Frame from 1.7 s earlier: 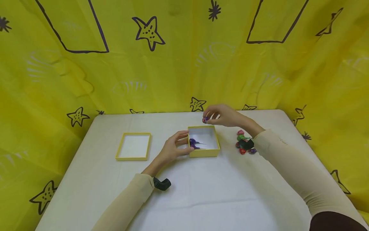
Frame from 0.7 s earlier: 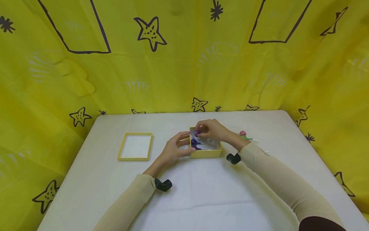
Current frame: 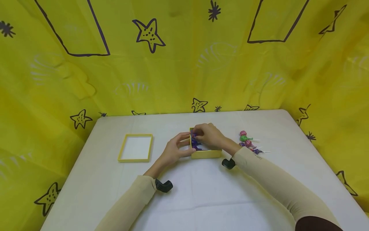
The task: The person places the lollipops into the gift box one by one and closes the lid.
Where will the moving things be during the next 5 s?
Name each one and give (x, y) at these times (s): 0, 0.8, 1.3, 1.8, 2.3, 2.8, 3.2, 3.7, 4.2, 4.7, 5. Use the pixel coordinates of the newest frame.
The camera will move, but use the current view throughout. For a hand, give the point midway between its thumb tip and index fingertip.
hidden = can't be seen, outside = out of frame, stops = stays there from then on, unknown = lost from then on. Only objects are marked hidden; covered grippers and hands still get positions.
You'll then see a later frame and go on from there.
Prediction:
right hand: (196, 136) (194, 136) (195, 136) (196, 137) (206, 135) (221, 132) (230, 134) (240, 146) (246, 154) stops

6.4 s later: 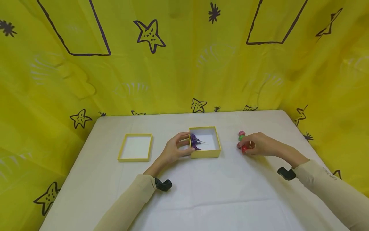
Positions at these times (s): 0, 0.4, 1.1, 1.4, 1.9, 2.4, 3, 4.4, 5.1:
red lollipop: (244, 150) (243, 143) (239, 131) (235, 127) (231, 124) (225, 123) (213, 124) (199, 143) (199, 144)
right hand: (245, 152) (245, 145) (242, 135) (238, 130) (234, 127) (228, 125) (216, 127) (201, 144) (201, 146)

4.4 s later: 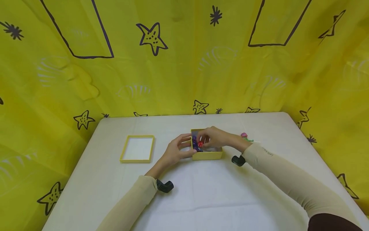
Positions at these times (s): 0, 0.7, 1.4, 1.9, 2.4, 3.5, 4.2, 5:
right hand: (203, 146) (202, 148) (203, 149) (202, 149) (203, 148) (227, 135) (248, 145) (258, 155)

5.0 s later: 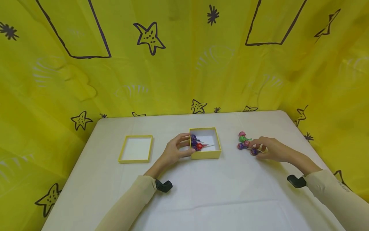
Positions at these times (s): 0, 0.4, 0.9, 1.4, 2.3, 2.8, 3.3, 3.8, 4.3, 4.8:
purple lollipop: (254, 151) (254, 152) (254, 152) (254, 151) (250, 144) (243, 132) (230, 124) (218, 122) (206, 126) (202, 133)
right hand: (256, 154) (256, 154) (256, 154) (255, 154) (252, 147) (244, 136) (232, 127) (219, 124) (208, 129) (203, 135)

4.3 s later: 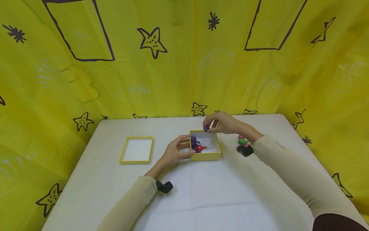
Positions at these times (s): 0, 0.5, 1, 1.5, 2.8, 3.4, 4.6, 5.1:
purple lollipop: (206, 128) (202, 135) (198, 139) stops
right hand: (208, 131) (203, 137) (201, 141) (200, 143) (200, 143) (204, 140) (231, 133) (239, 132)

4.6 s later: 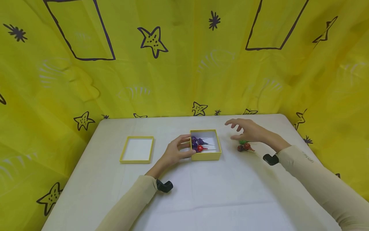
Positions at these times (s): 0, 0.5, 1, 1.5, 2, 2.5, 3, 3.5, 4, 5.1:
pink lollipop: (242, 136) (242, 136) (242, 136) (241, 136) (242, 136) (242, 135) (243, 128) (244, 121) (237, 118) (209, 125)
right hand: (231, 133) (240, 132) (243, 135) (244, 136) (244, 137) (244, 137) (246, 130) (246, 124) (239, 120) (211, 126)

